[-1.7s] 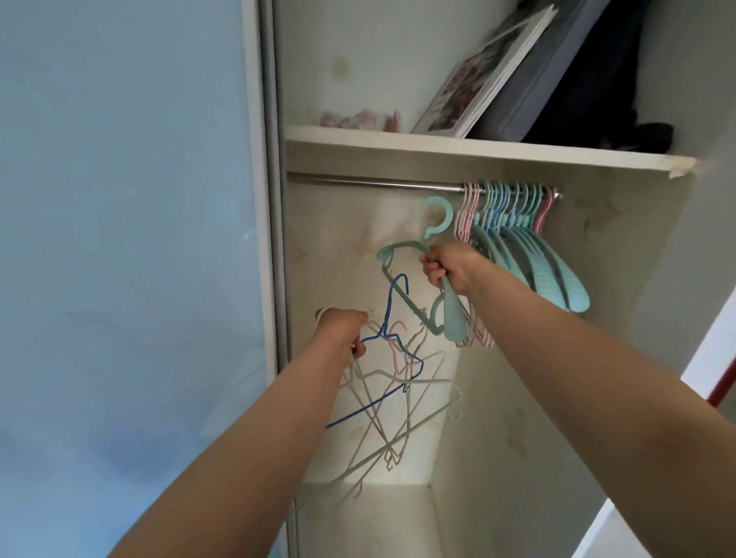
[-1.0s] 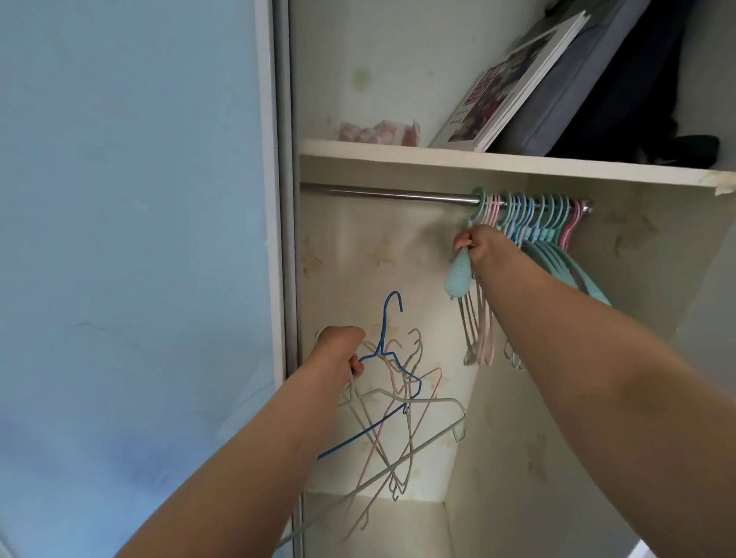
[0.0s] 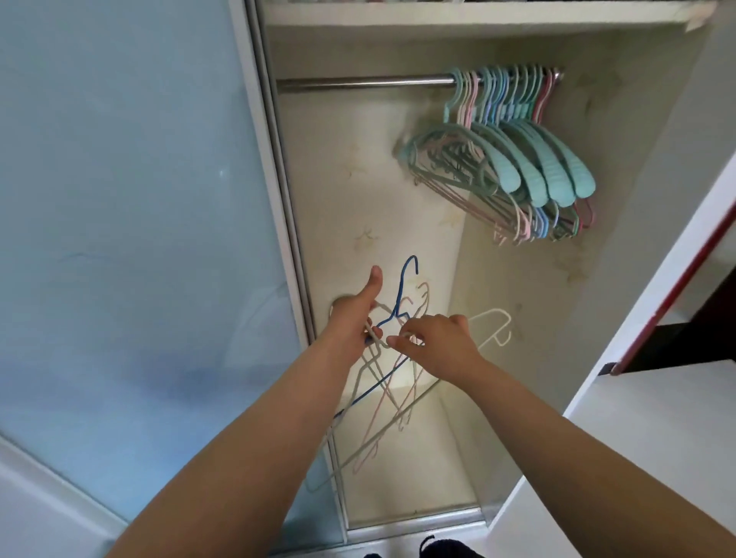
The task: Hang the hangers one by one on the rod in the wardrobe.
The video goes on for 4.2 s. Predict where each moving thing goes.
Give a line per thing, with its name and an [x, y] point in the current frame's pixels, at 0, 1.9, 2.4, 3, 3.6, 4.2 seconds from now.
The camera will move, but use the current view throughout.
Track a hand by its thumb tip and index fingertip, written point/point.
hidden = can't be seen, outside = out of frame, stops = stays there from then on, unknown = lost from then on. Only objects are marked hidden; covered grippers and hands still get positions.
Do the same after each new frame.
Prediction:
pale grey wire hanger: [405, 380] hidden [436, 175] [421, 172] stops
pink wire hanger: [389, 397] [363, 363] [367, 327] [402, 331] [465, 343] [444, 337]
dark blue wire hanger: [379, 351] [363, 335] [350, 314] [375, 329] [383, 356] [393, 388]
cream wire hanger: [403, 368] hidden [368, 293] [393, 299] [440, 332] [458, 351]
cream wire hanger: [406, 370] hidden [371, 294] [397, 301] [445, 335] [463, 355]
left hand: [380, 265]/[380, 302] [357, 251]/[343, 274] [340, 229]/[331, 240] [360, 261]/[358, 270] [366, 300]/[357, 304] [381, 331]/[369, 341]

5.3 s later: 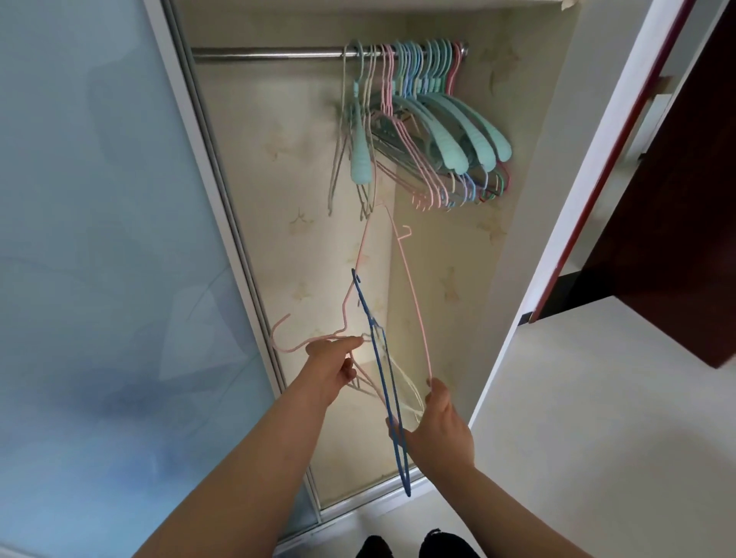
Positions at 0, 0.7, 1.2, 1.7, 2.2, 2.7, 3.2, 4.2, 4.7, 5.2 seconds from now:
pink wire hanger: [383, 316] [381, 321] [372, 342] [375, 338] [379, 328] [387, 338] [379, 310] [393, 317] [382, 354] [434, 328]
dark blue wire hanger: [384, 374] [395, 373] [387, 386] [398, 375] [403, 353] [377, 333] [401, 317] [404, 303] [339, 329] [367, 340]
cream wire hanger: [397, 380] [415, 367] [423, 379] [435, 360] [438, 332] [412, 304] [409, 339] [367, 324] [320, 297] [363, 351]
cream wire hanger: [400, 382] [419, 369] [427, 381] [440, 363] [443, 334] [416, 307] [412, 341] [369, 326] [323, 299] [367, 354]
left hand: [365, 340]/[352, 341] [356, 327]/[374, 334] [385, 344]/[384, 352] [375, 335]/[382, 340] [370, 320]/[380, 314] [357, 321]/[358, 310] [334, 292]/[370, 315] [360, 337]/[363, 330] [331, 308]/[331, 303] [329, 298]/[327, 307]
right hand: [387, 417]/[429, 379] [383, 424]/[413, 390] [386, 443]/[409, 395] [389, 431]/[422, 372] [393, 417]/[433, 367] [401, 409]/[442, 367] [386, 387]/[428, 338] [405, 399]/[445, 355] [463, 421]/[452, 380] [501, 388]/[475, 375]

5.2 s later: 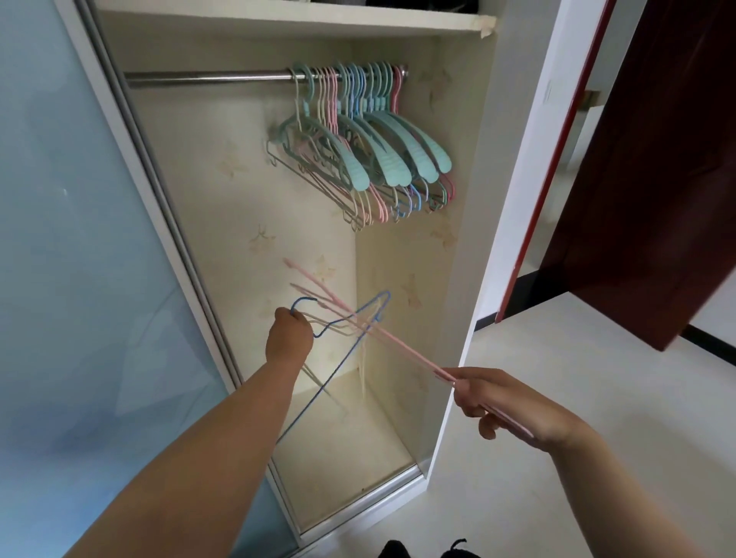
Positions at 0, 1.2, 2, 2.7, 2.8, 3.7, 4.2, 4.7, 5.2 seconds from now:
pink wire hanger: [379, 331] [310, 166] [306, 161] stops
dark blue wire hanger: [328, 351] [302, 329] [281, 234] [310, 170] stops
cream wire hanger: [328, 362] [288, 326] [243, 341] [267, 295] [276, 296] [352, 326] [340, 326] [333, 356] [308, 369]
cream wire hanger: [331, 365] [290, 328] [247, 344] [271, 297] [279, 298] [358, 330] [370, 355] [356, 363] [376, 390]
left hand: [290, 312]/[289, 321] [257, 292]/[263, 289] [225, 246]/[248, 287] [226, 247]/[245, 265] [227, 249]/[244, 269] [269, 278]/[278, 301] [368, 333]/[354, 358] [339, 351]/[349, 365] [308, 352]/[306, 340]
right hand: [452, 384]/[430, 375] [338, 185]/[353, 207] [322, 282]/[330, 310] [322, 234]/[330, 242] [319, 308]/[333, 284] [383, 333]/[397, 341] [375, 379]/[359, 372] [349, 382]/[347, 384] [372, 391]/[380, 380]

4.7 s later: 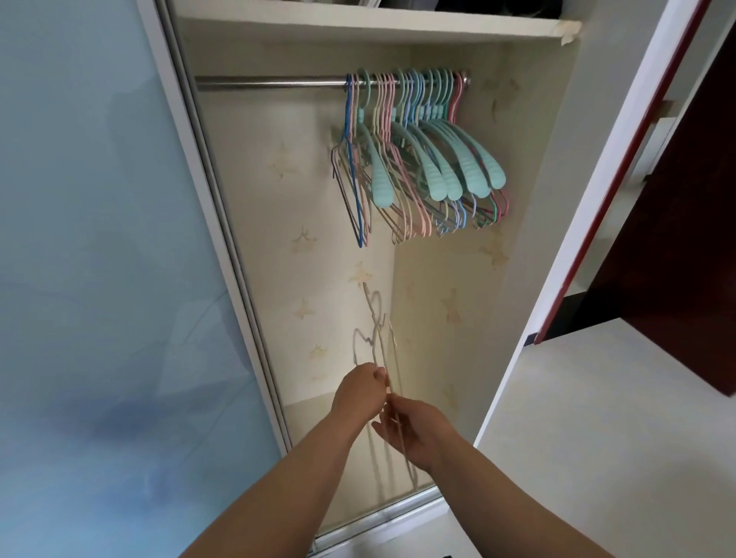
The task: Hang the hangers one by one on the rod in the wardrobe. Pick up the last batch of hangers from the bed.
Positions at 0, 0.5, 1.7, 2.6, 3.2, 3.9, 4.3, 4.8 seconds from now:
cream wire hanger: [370, 374] [345, 385] [335, 166] [354, 190] hidden hidden hidden hidden
cream wire hanger: [394, 385] [413, 416] [374, 173] [371, 189] hidden hidden hidden hidden
left hand: [376, 367]/[384, 383] [344, 365]/[343, 352] [330, 150]/[343, 142] [496, 367]/[497, 362] outside unknown
right hand: [384, 402]/[382, 404] [407, 413]/[415, 401] [385, 190]/[383, 189] [520, 376]/[504, 373] unknown

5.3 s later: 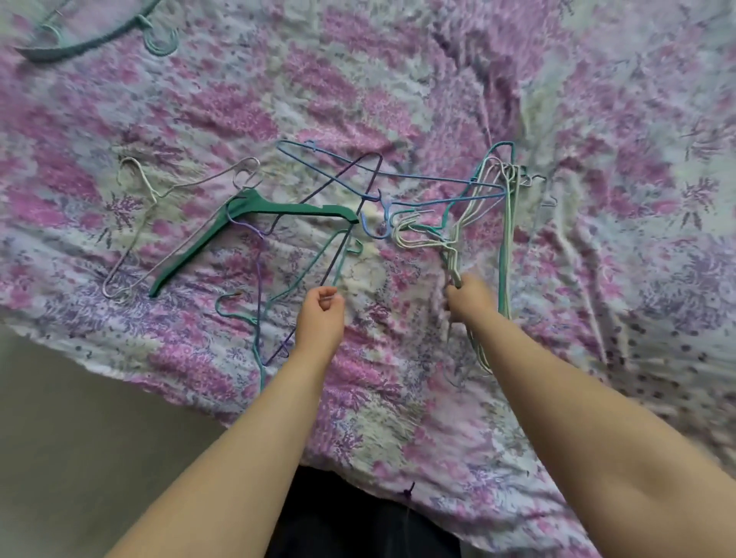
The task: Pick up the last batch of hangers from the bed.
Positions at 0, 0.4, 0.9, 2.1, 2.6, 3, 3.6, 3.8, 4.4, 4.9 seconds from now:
bunch of assorted coloured hangers: [474, 247] [460, 310] [397, 337] [263, 248] [278, 281] [269, 253] [272, 178] [268, 171] [278, 175] [253, 233]
mint plastic hanger with round hook: [98, 23] [98, 23] [98, 23] [98, 23] [98, 23] [98, 23] [98, 23] [98, 23] [99, 82] [93, 199]
left hand: [339, 290]/[337, 287] [356, 227]/[359, 240] [180, 157]/[217, 172] [162, 242]/[124, 222] [196, 286]/[163, 271] [191, 248]/[209, 241] [183, 146]/[190, 159] [122, 103]/[91, 71] [137, 158]/[137, 127] [125, 251]/[135, 245]
right hand: [450, 287]/[449, 295] [436, 364]/[433, 367] [393, 385]/[391, 381] [256, 301]/[266, 290] [214, 295]/[273, 304] [197, 253]/[266, 263] [199, 171]/[264, 187] [193, 161]/[263, 182] [209, 172]/[275, 182] [195, 251]/[262, 230]

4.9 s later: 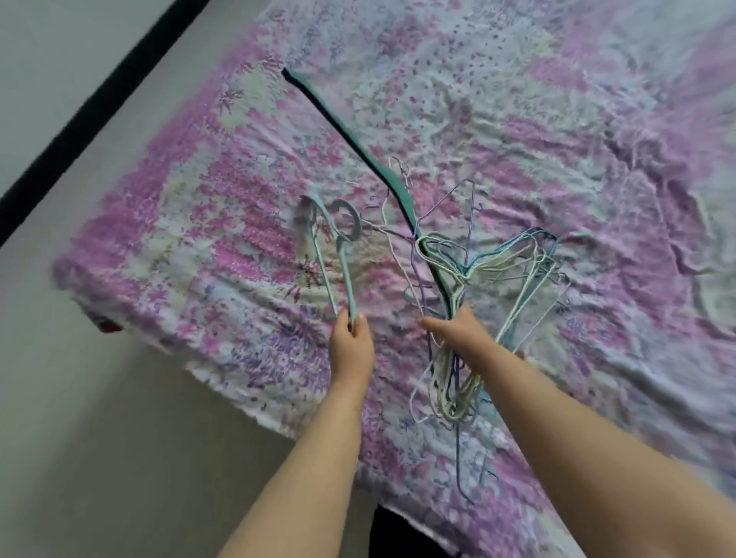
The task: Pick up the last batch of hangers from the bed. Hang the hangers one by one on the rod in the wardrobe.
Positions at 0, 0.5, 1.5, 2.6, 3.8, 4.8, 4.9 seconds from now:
bunch of assorted coloured hangers: [466, 305] outside hidden hidden hidden hidden hidden
mint plastic hanger with round hook: [333, 262] outside hidden hidden hidden hidden hidden
left hand: [358, 313]/[353, 306] outside unknown
right hand: [413, 317]/[458, 302] outside unknown

